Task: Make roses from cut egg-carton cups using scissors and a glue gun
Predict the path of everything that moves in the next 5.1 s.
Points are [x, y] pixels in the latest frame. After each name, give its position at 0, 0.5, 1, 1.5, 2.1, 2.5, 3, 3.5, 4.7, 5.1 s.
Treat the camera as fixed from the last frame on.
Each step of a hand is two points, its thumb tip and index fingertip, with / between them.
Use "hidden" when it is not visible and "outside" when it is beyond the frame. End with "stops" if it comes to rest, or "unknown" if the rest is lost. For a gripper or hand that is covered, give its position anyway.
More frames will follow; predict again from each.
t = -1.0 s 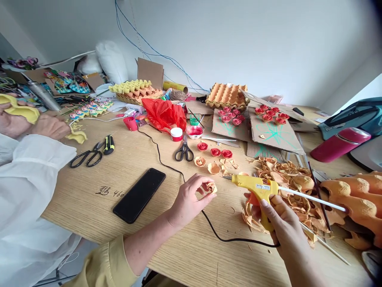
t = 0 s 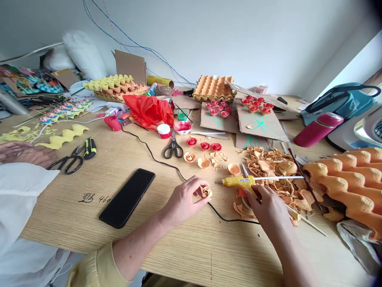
yellow hot glue gun: [242, 183] [233, 184] [229, 185] stops
small orange egg-carton rose: [205, 192] [206, 191] [207, 192] [212, 202] [212, 202] [212, 203] [213, 204] [213, 205] [213, 201] [213, 201]
left hand: [206, 197]/[208, 191] [206, 196]/[208, 191] [208, 197]/[210, 192] [216, 205]/[214, 200] [217, 209]/[216, 199] [217, 208]/[215, 201] [217, 208]/[215, 201] [216, 208]/[214, 204] [216, 204]/[216, 200] [216, 203]/[215, 201]
right hand: [244, 189]/[248, 192] [236, 190]/[239, 195] [234, 192]/[235, 189] [216, 204]/[212, 203] [218, 204]/[212, 200] [218, 205]/[214, 198] [219, 205]/[213, 200] [219, 205]/[212, 199] [220, 201]/[217, 196] [220, 200]/[216, 197]

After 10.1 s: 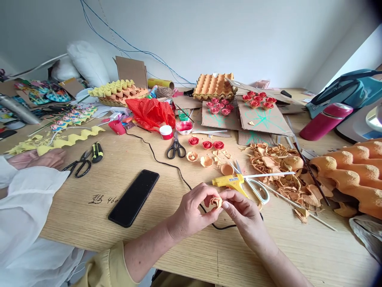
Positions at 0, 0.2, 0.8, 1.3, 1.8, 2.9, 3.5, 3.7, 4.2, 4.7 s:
small orange egg-carton rose: [215, 203] [215, 202] [215, 201] [215, 202] [215, 201] [223, 203] [223, 203] [221, 203] [223, 203] [211, 190]
left hand: [220, 204]/[218, 202] [219, 203]/[218, 200] [219, 202]/[219, 201] [218, 203]/[219, 202] [218, 203]/[219, 201] [219, 204]/[223, 200] [219, 205]/[223, 200] [219, 206]/[225, 200] [218, 206]/[219, 199] [214, 196]/[215, 188]
right hand: [222, 202]/[218, 198] [222, 202]/[218, 198] [222, 202]/[221, 197] [221, 202]/[219, 199] [220, 201]/[218, 199] [230, 198]/[222, 196] [230, 200]/[222, 196] [229, 200]/[222, 195] [229, 195]/[222, 194] [238, 188]/[239, 188]

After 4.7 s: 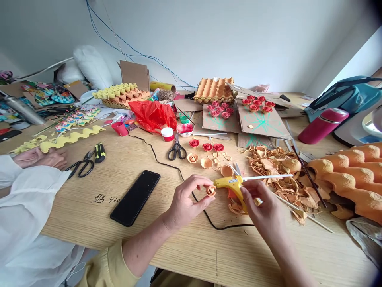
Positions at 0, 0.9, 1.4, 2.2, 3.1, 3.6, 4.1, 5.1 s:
yellow hot glue gun: [233, 183] [247, 172] [244, 181] [245, 183] [248, 186] [252, 182] [246, 175] [241, 185]
small orange egg-carton rose: [211, 191] [199, 177] [198, 177] [202, 180] [203, 180] [198, 178] [197, 177] [196, 181]
left hand: [214, 196]/[214, 188] [203, 181]/[202, 171] [200, 180]/[203, 172] [201, 183]/[207, 176] [201, 184]/[208, 176] [196, 182]/[203, 174] [196, 181]/[201, 175] [193, 185]/[199, 181]
right hand: [237, 189]/[238, 188] [250, 189]/[247, 184] [254, 189]/[241, 196] [254, 188]/[244, 198] [257, 192]/[245, 197] [260, 190]/[249, 194] [251, 188]/[248, 180] [242, 192]/[244, 193]

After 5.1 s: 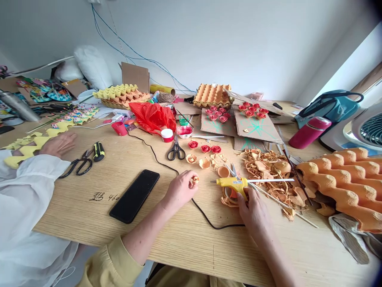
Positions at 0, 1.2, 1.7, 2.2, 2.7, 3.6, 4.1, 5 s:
small orange egg-carton rose: [195, 180] [206, 184] [213, 191] stops
left hand: [192, 183]/[197, 180] [204, 186]/[210, 183] [211, 193]/[217, 190] [210, 195]/[216, 192] [210, 195]/[216, 190] [209, 195]/[216, 189] [211, 197]/[218, 190] [217, 198]/[216, 189]
right hand: [237, 191]/[239, 192] [237, 192]/[236, 187] [216, 195]/[216, 188] [216, 197]/[217, 189] [216, 197]/[217, 188] [214, 197]/[216, 188] [216, 197]/[216, 189] [218, 195]/[216, 189]

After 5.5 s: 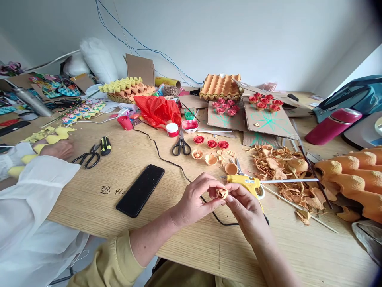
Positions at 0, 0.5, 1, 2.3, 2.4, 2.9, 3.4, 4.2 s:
small orange egg-carton rose: [222, 194] [222, 195] [222, 196] [213, 184] [213, 184] [211, 181] [204, 176] [209, 179]
left hand: [226, 200]/[225, 191] [226, 201]/[226, 191] [227, 205]/[226, 192] [216, 187]/[215, 182] [215, 187]/[215, 181] [214, 185]/[213, 177] [209, 180]/[205, 173] [212, 183]/[213, 174]
right hand: [227, 195]/[223, 191] [228, 195]/[223, 190] [229, 195]/[222, 191] [247, 191]/[255, 192] [248, 191]/[254, 193] [249, 188]/[254, 193] [261, 191]/[253, 191] [265, 191]/[244, 200]

